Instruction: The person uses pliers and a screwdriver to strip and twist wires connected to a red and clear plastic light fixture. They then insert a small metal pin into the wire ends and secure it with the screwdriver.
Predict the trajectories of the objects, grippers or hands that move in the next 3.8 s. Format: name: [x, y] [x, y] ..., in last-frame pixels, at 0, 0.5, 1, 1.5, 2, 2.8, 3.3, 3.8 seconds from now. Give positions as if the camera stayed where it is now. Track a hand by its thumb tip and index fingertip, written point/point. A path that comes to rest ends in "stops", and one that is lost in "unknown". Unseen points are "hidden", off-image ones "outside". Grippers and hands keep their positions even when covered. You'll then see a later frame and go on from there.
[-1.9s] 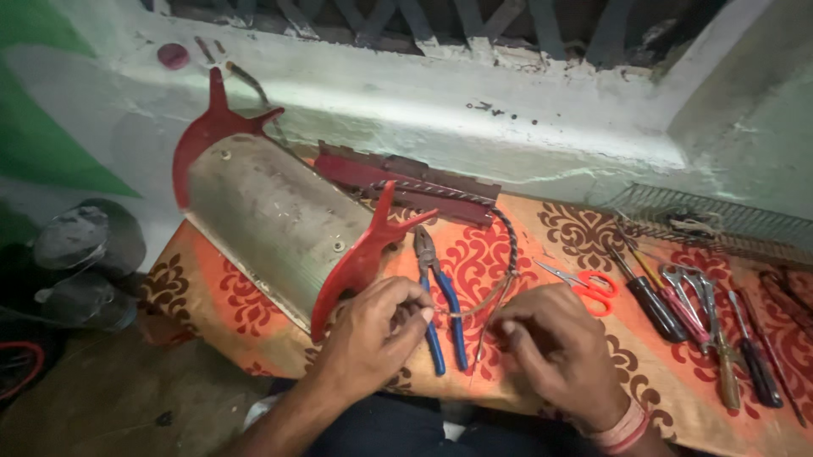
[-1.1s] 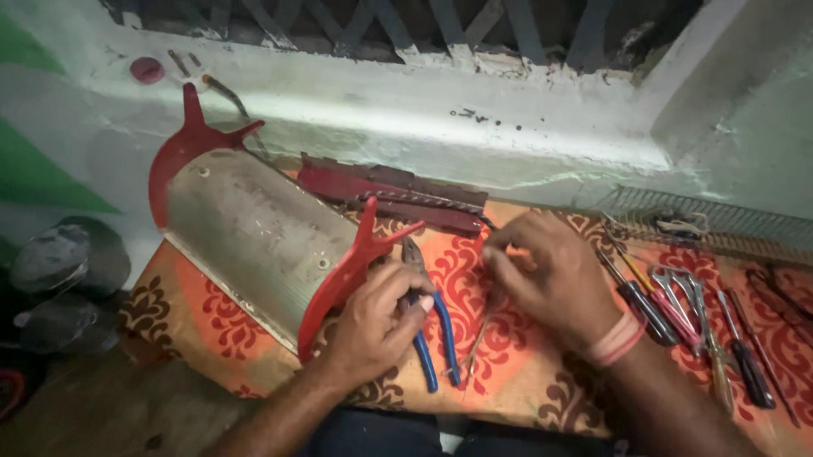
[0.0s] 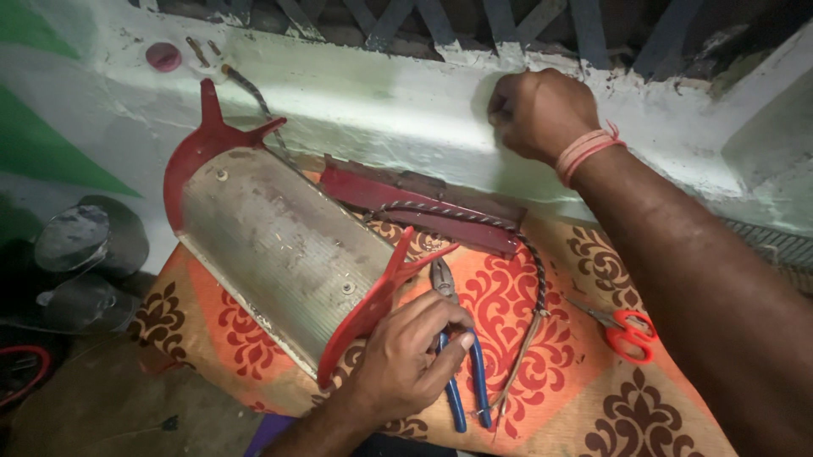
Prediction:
black and white braided power cord with stripped wire ends: [536, 259] [536, 259] [536, 259] [536, 259] [536, 259] [556, 311] [565, 307] [561, 300]
tiny metal fastener: hidden hidden outside outside hidden hidden outside [493, 444]
left hand: [468, 338]/[463, 328] [478, 356]/[474, 343] [512, 411]/[517, 393] [521, 402]/[526, 390] [488, 378]/[483, 366] [492, 456]/[503, 433] [479, 420]/[478, 390] [463, 373]/[464, 347]
right hand: [498, 118]/[498, 111] [516, 307]/[514, 304] [538, 391]/[536, 381] [534, 395]/[533, 383] [540, 404]/[534, 389] outside/[507, 453] [534, 432]/[522, 427] [508, 394]/[500, 380]

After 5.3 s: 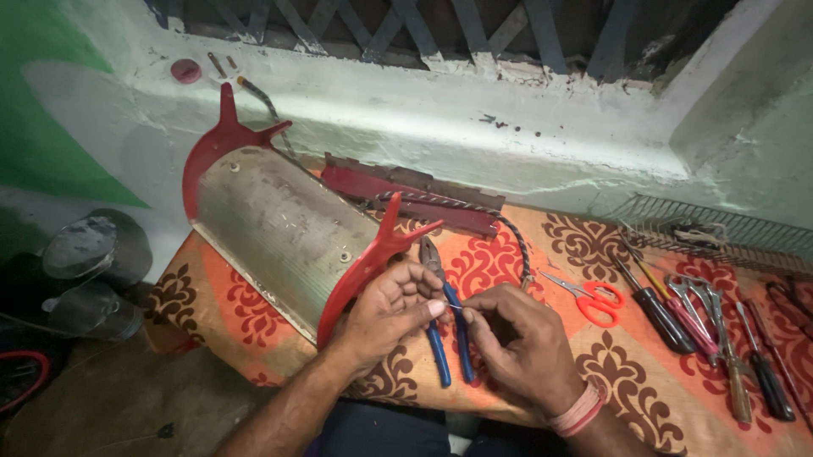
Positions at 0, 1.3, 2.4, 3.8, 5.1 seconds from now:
left hand: [438, 305]/[439, 287] [450, 322]/[451, 303] [447, 313]/[453, 308] [448, 316]/[457, 314] [448, 320]/[451, 317]

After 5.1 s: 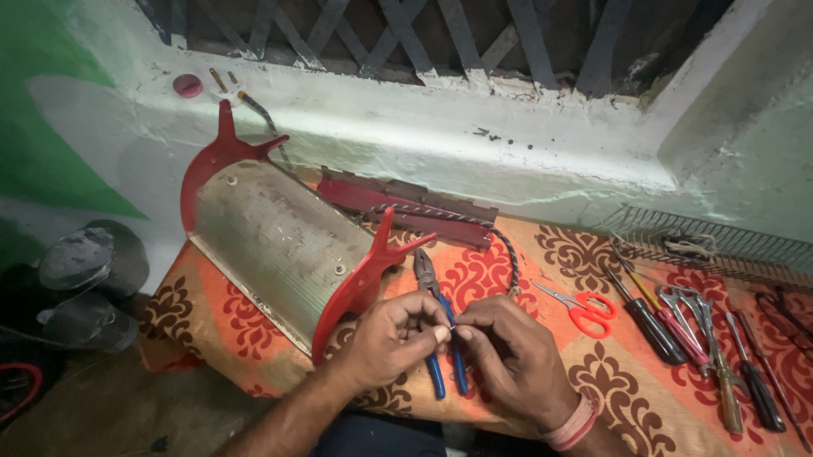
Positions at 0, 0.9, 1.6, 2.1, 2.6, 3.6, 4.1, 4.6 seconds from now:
right hand: [465, 331]/[462, 318] [456, 354]/[463, 325] [456, 349]/[461, 328] [459, 343]/[460, 332] [460, 340]/[461, 330] [464, 339]/[464, 320] stops

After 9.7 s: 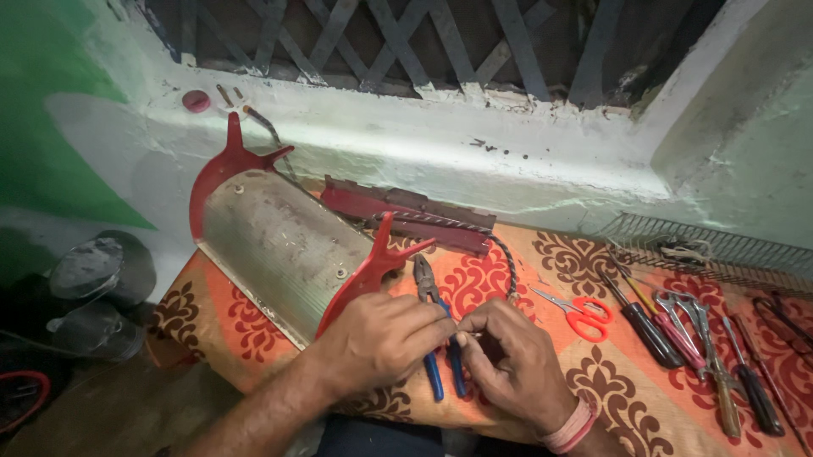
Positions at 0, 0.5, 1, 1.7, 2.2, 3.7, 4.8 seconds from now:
left hand: [432, 343]/[449, 324] [435, 345]/[443, 328] [453, 333]/[450, 334] [435, 341]/[451, 325] [436, 344]/[448, 323] [463, 324]/[465, 330] [440, 346]/[451, 328]

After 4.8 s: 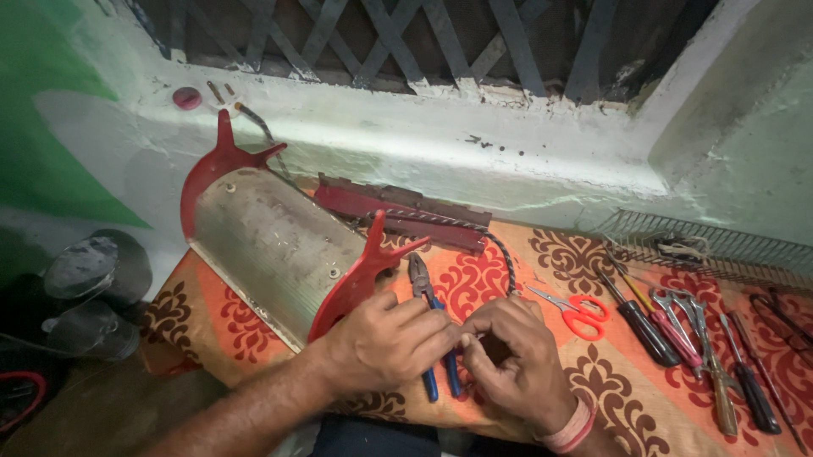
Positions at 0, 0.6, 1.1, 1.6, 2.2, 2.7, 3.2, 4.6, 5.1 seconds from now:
left hand: [437, 347]/[448, 328] [458, 336]/[450, 333] [436, 348]/[445, 327] [430, 349]/[445, 329] [433, 348]/[438, 335] [449, 344]/[443, 333] [457, 335]/[451, 343] [432, 354]/[444, 336] [454, 338]/[444, 335]

